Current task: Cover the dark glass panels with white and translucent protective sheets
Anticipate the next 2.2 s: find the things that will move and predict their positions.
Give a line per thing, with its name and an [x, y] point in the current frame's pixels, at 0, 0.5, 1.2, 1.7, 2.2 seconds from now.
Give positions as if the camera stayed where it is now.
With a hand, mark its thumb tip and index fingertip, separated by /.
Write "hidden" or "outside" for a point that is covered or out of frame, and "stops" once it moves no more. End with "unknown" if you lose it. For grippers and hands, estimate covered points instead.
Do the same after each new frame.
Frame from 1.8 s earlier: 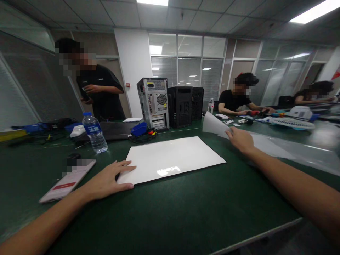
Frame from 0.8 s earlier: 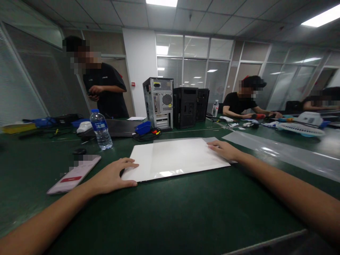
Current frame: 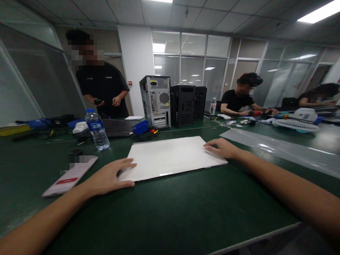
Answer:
glossy translucent sheet: [279, 149] [270, 147] [260, 145] [201, 150] [184, 154]

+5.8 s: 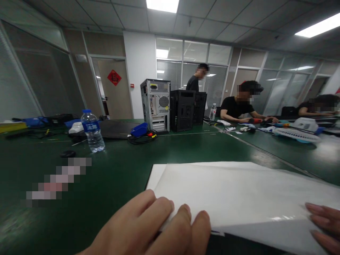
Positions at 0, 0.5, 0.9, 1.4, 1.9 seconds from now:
dark glass panel: [234, 205] [230, 189] [251, 162] [262, 147] [239, 165]
white sheet: [231, 195] [229, 184] [246, 174] [264, 163] [278, 154]
left hand: [186, 235]/[196, 222] [181, 224]/[197, 213] [131, 188]/[145, 178] [128, 185]/[139, 171] [131, 183]/[139, 167]

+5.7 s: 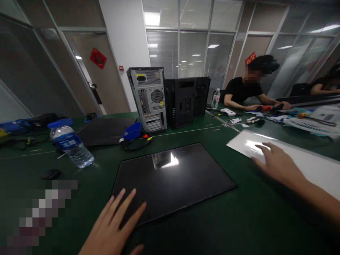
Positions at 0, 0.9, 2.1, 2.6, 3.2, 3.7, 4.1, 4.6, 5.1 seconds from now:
matte translucent sheet: hidden hidden hidden hidden hidden [228, 142] [251, 152] [233, 163] [203, 171]
glossy translucent sheet: hidden [254, 156] [191, 174] [185, 176] [173, 179] stops
right hand: [255, 162]/[258, 152] [234, 154]/[237, 152] [209, 178]/[205, 167] [207, 182]/[203, 168] [204, 192]/[196, 176] [224, 160]/[222, 154] [239, 155]/[239, 154] [216, 167]/[214, 160] [219, 164]/[217, 158]

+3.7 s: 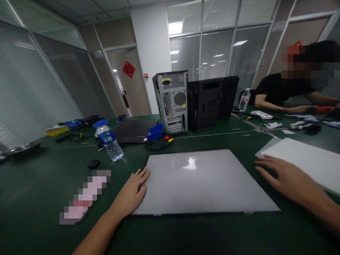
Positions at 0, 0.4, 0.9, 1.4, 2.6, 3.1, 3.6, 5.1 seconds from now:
matte translucent sheet: [266, 149] [302, 165] [278, 176] [235, 179] [195, 183] [195, 183] [195, 183] hidden
clear translucent sheet: hidden hidden hidden hidden hidden [287, 162] [258, 173] [206, 182]
right hand: [259, 171]/[256, 163] [282, 167]/[281, 166] [249, 177]/[246, 169] [253, 174]/[249, 168] unknown

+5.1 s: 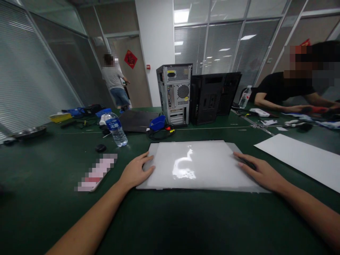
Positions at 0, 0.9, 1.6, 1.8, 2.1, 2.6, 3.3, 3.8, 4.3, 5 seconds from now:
white sheet: [303, 157] [301, 157] [257, 152] [254, 151] [238, 159] [213, 165] [199, 162] [194, 163] stops
clear translucent sheet: [203, 166] [193, 165] [193, 165] [193, 165] [193, 165] [193, 165] hidden hidden hidden hidden
right hand: [241, 164]/[235, 153] [278, 156]/[284, 155] [260, 158]/[256, 149] [256, 162]/[251, 155] [255, 161]/[252, 153] [253, 161]/[249, 158] [244, 168]/[237, 161] [247, 168]/[241, 157] stops

